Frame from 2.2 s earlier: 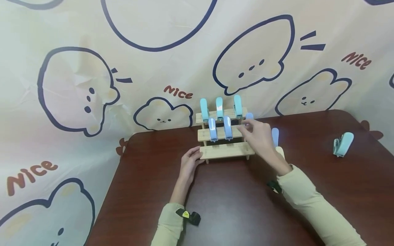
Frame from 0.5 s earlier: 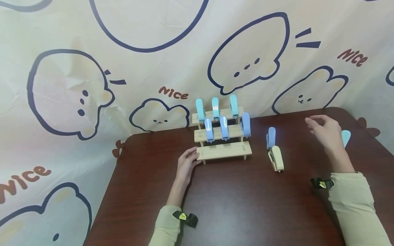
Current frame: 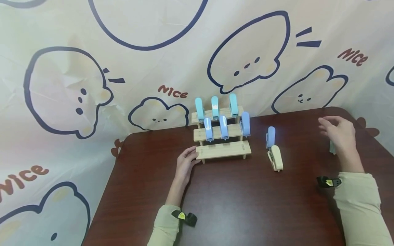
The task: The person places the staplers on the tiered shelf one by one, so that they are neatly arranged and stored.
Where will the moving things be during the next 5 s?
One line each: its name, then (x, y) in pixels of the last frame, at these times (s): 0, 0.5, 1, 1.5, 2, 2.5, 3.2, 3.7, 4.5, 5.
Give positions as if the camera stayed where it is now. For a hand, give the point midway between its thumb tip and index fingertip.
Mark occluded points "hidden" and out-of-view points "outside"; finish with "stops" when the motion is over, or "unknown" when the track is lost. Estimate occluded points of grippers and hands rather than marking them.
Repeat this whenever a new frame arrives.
teal stapler: (332, 147) (332, 147) (332, 147) (338, 142) (337, 141) (336, 131) (331, 121) (312, 121) (271, 134) (251, 146)
right hand: (319, 117) (332, 120) (346, 123) (340, 134) (338, 136) (341, 123) (333, 110) (313, 111) (271, 124) (249, 137)

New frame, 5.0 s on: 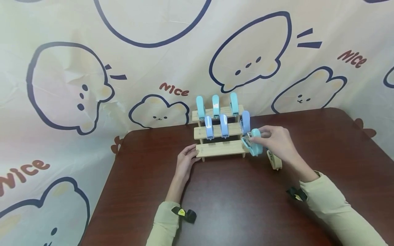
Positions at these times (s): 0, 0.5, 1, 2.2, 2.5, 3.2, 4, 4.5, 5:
teal stapler: (253, 143) (245, 147) (243, 147) (241, 146) stops
right hand: (250, 136) (240, 141) (238, 141) (236, 143) (236, 145) (235, 143) (236, 141) (262, 130) (271, 140)

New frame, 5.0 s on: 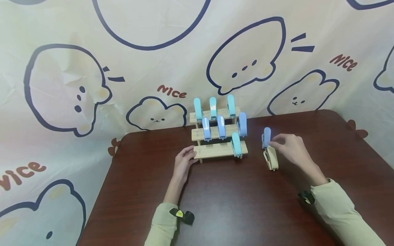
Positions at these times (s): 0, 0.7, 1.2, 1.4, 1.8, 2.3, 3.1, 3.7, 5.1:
cream stapler: (272, 158) (271, 158) (271, 158) (271, 158) (273, 153) (271, 146) (260, 139) (248, 138) (224, 148)
right hand: (267, 141) (265, 152) (265, 153) (266, 152) (270, 145) (268, 137) (258, 130) (245, 130) (219, 141)

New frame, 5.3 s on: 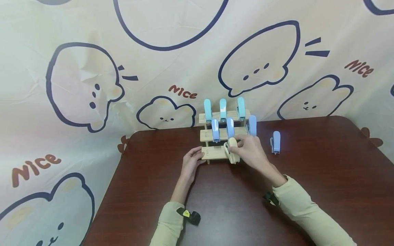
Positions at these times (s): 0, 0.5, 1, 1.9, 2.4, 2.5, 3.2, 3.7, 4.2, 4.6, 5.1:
right hand: (227, 144) (224, 146) (221, 145) (219, 140) (220, 140) (221, 140) (258, 130) (275, 130) (276, 132) (273, 134) (272, 134)

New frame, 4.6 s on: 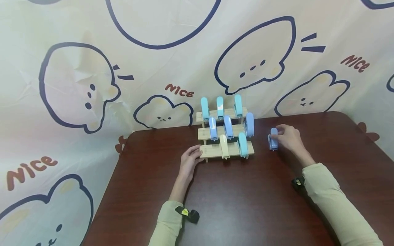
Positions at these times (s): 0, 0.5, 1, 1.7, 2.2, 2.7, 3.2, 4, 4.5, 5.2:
blue stapler: (273, 139) (274, 139) (274, 139) (274, 139) (275, 139) (279, 135) (281, 128) (275, 123) (268, 122) (245, 128)
right hand: (270, 131) (270, 132) (269, 132) (269, 132) (269, 133) (275, 128) (278, 120) (274, 114) (266, 112) (241, 119)

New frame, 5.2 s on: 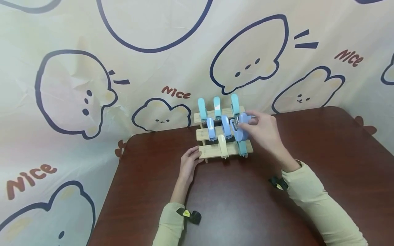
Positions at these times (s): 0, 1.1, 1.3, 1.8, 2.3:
blue stapler: (240, 127) (211, 147) (210, 148) stops
right hand: (238, 119) (205, 138) (204, 140) stops

